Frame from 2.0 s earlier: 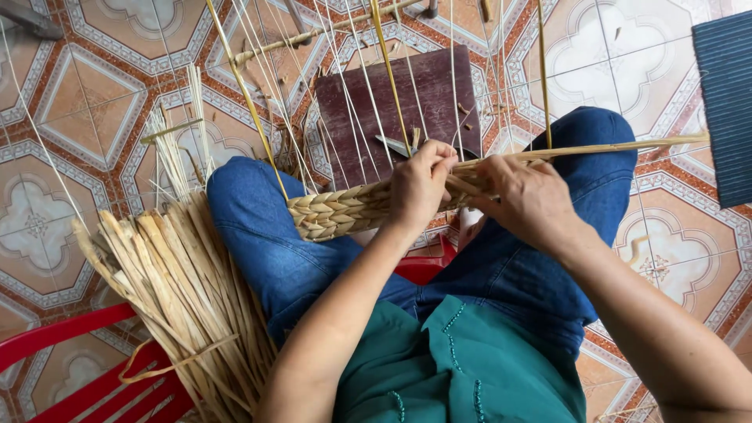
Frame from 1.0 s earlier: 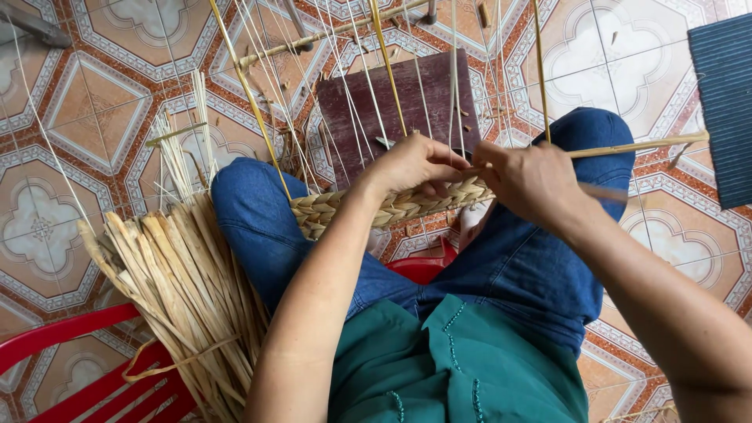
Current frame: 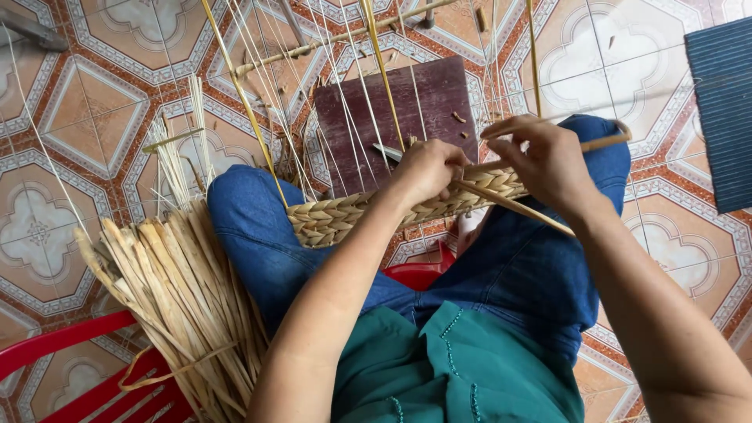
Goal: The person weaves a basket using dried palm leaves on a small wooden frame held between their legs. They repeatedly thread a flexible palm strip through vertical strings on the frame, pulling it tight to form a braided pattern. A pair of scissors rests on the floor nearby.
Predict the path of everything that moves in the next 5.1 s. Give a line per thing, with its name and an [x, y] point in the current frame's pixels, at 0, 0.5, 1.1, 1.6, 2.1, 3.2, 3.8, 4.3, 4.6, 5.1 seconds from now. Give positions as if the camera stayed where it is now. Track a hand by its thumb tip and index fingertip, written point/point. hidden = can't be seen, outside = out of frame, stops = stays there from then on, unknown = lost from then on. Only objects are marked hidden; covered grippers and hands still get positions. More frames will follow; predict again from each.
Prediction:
dried palm strip with bent tip: [523, 209] [493, 196] [523, 77] [501, 81] [659, 170] [608, 171] [562, 197] [514, 181] [655, 119] [545, 81]
dried palm strip: [587, 145] [588, 164] [598, 179] [527, 187] [546, 193] [553, 76] [637, 130] [563, 141] [530, 152] [546, 173]
left hand: [455, 172]/[464, 170] [448, 166]/[443, 158] [467, 165]/[463, 166] [465, 163]/[465, 158] [475, 148]/[480, 153] [478, 162]/[481, 155] [496, 152]/[499, 152] [482, 157]/[476, 125] [507, 162]/[501, 161] [490, 153]/[489, 147]
right hand: [501, 140]/[489, 136] [499, 181]/[506, 174] [491, 160]/[484, 152] [528, 110]/[511, 127] [522, 165]/[543, 159] [504, 131]/[500, 125] [516, 163]/[534, 152] [520, 191]/[533, 179] [537, 153]/[536, 149] [531, 117]/[521, 119]

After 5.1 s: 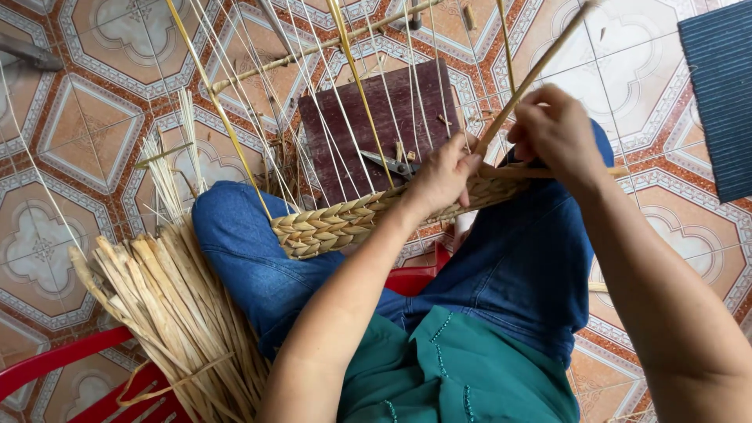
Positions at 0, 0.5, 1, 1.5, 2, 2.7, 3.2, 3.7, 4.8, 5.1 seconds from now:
dried palm strip with bent tip: [529, 80] [615, 143] [614, 170] [641, 160] [554, 176] [539, 179] [524, 174] [548, 165] [595, 175] [605, 178]
dried palm strip: [535, 173] [527, 180] [508, 178] [564, 93] [539, 95] [625, 156] [573, 158] [583, 90] [626, 111] [665, 142]
left hand: [477, 155]/[476, 149] [493, 159]/[496, 154] [473, 158]/[469, 142] [500, 157]/[494, 163] [489, 154]/[494, 150] [500, 149]/[506, 147] [485, 145]/[476, 138] [522, 161]/[511, 164] [517, 153]/[512, 150] [527, 149]/[513, 129]
right hand: [516, 117]/[507, 119] [515, 153]/[525, 139] [517, 183]/[529, 171] [531, 140]/[530, 140] [543, 117]/[538, 118] [516, 155]/[533, 144] [520, 181]/[538, 177] [543, 122]/[550, 114] [640, 100]/[619, 93] [666, 134]/[656, 133]

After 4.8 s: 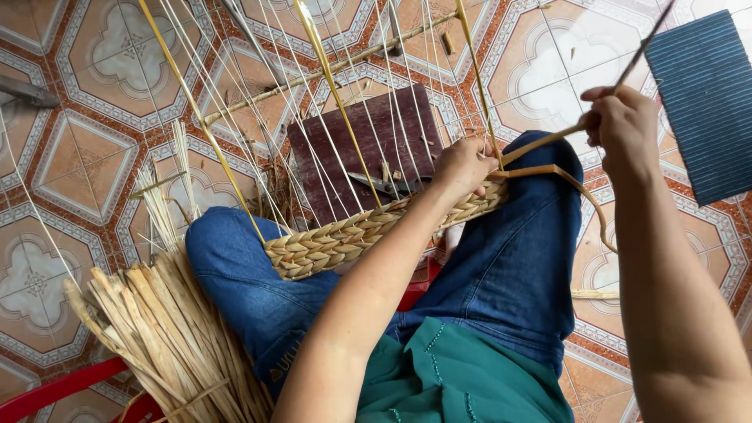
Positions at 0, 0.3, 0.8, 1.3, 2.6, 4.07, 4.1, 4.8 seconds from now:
dried palm strip with bent tip: [570, 179] [576, 180] [432, 93] [429, 118] [429, 107] [352, 143] [352, 143] [350, 149]
dried palm strip: [593, 118] [626, 144] [513, 161] [669, 170] [518, 98] [416, 250] [419, 259] [426, 105]
left hand: [496, 162]/[492, 159] [503, 157]/[488, 140] [491, 146]/[493, 151] [489, 148]/[490, 155] [460, 172]/[460, 168] [479, 194]/[452, 172] [480, 204]/[455, 175] [458, 165]/[453, 160]
right hand: [604, 107]/[585, 102] [626, 137]/[617, 137] [501, 172]/[505, 163] [505, 161]/[507, 161] [509, 167]/[497, 138] [483, 150]/[484, 149] [484, 151]/[484, 148] [470, 160]/[470, 154]

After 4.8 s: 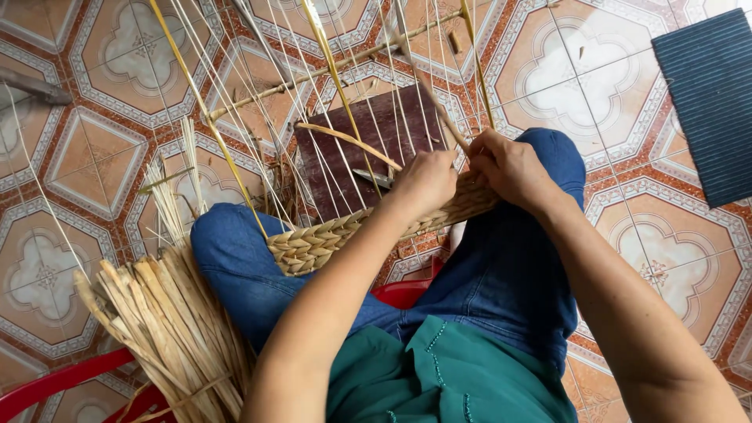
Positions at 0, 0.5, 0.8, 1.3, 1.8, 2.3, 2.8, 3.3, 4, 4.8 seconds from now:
yellow weaving frame with strings and braided panel: [367, 162] [368, 159] [371, 156] [383, 159] [382, 151] [385, 161] [372, 160] [371, 155] stops
dried palm strip with bent tip: [356, 142] [347, 143] [350, 159] [356, 190] stops
dried palm strip: [432, 100] [376, 131] [450, 189] [406, 230] [406, 230] [406, 230] [406, 230] [393, 221] [377, 211] [404, 84]
long dried palm strip: hidden hidden hidden hidden [179, 301] [100, 309] [305, 289] [315, 273] [312, 258] [296, 237]
left hand: [463, 162]/[458, 156] [446, 161]/[444, 154] [432, 188]/[430, 189] [288, 262]/[289, 252] [177, 262]/[172, 268] [30, 249]/[38, 246] [465, 168]/[467, 152] [474, 158]/[472, 152] [470, 175]/[467, 149] [466, 164]/[453, 155]
right hand: [475, 156]/[475, 151] [471, 159]/[469, 157] [471, 167]/[472, 157] [473, 156]/[476, 140] [476, 155]/[476, 147] [481, 153]/[482, 140] [485, 149]/[494, 146] [495, 158]/[498, 156] [478, 128]/[482, 126] [462, 151]/[464, 144]

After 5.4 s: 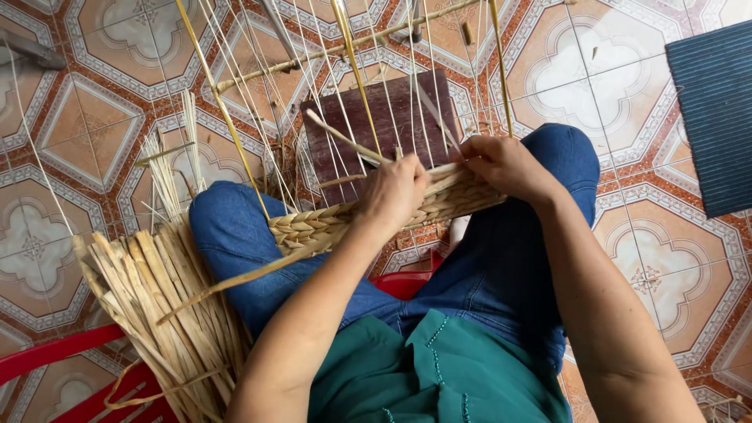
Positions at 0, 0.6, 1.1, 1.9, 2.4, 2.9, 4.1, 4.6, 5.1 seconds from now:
yellow weaving frame with strings and braided panel: [377, 148] [375, 150] [374, 150] [374, 146] [372, 146] [357, 121] [288, 109] stops
dried palm strip: [358, 147] [342, 186] [336, 167] [345, 179] [422, 213] [384, 355] stops
long dried palm strip: [288, 258] [272, 240] [372, 90] [414, 64] [347, 128] [233, 268] outside stops
thin white string: hidden hidden hidden hidden [453, 128] [490, 61] [418, 39] [479, 72] [502, 201]
left hand: [425, 173]/[417, 177] [423, 183]/[432, 171] [441, 159]/[449, 155] [455, 153]/[452, 148] [412, 202]/[403, 200] [314, 269]/[308, 271] [269, 216]/[261, 183] [501, 158]/[494, 103] [514, 224]/[472, 197]
right hand: [464, 160]/[459, 157] [474, 145]/[471, 138] [454, 161]/[457, 155] [453, 158]/[451, 157] [444, 154]/[448, 157] [502, 4]/[494, 6] [461, 24]/[453, 25] [464, 129]/[459, 74] [528, 191]/[520, 177]

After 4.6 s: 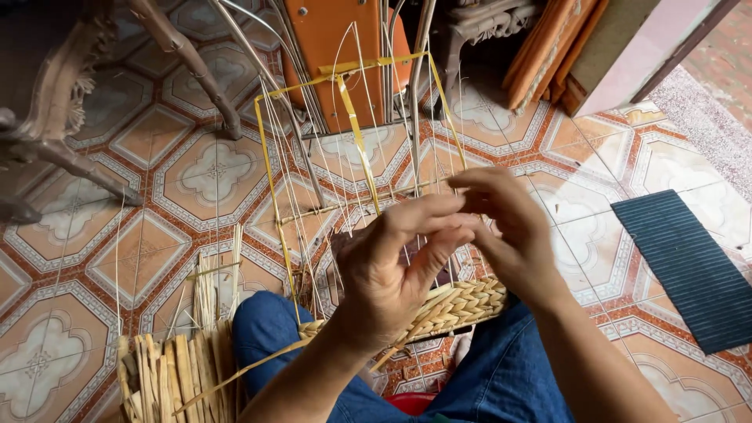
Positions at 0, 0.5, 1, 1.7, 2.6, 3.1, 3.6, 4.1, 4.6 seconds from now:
thin white string: [456, 194] [472, 262] [474, 278] [464, 269] [456, 261] [456, 257] [462, 254] [469, 157] [444, 100]
left hand: [469, 237]/[460, 207] [478, 273]/[452, 252] [467, 292]/[465, 275] [454, 294]/[460, 276] [449, 280]/[452, 263] [463, 282]/[450, 261] [463, 270]/[454, 257] [384, 146]/[381, 150] [370, 84]/[364, 91]
right hand: [451, 227]/[446, 195] [488, 259]/[483, 252] [485, 275]/[485, 272] [478, 271]/[479, 274] [469, 259]/[470, 262] [467, 263]/[463, 262] [482, 248]/[473, 247] [570, 104]/[555, 117] [464, 133]/[476, 71]

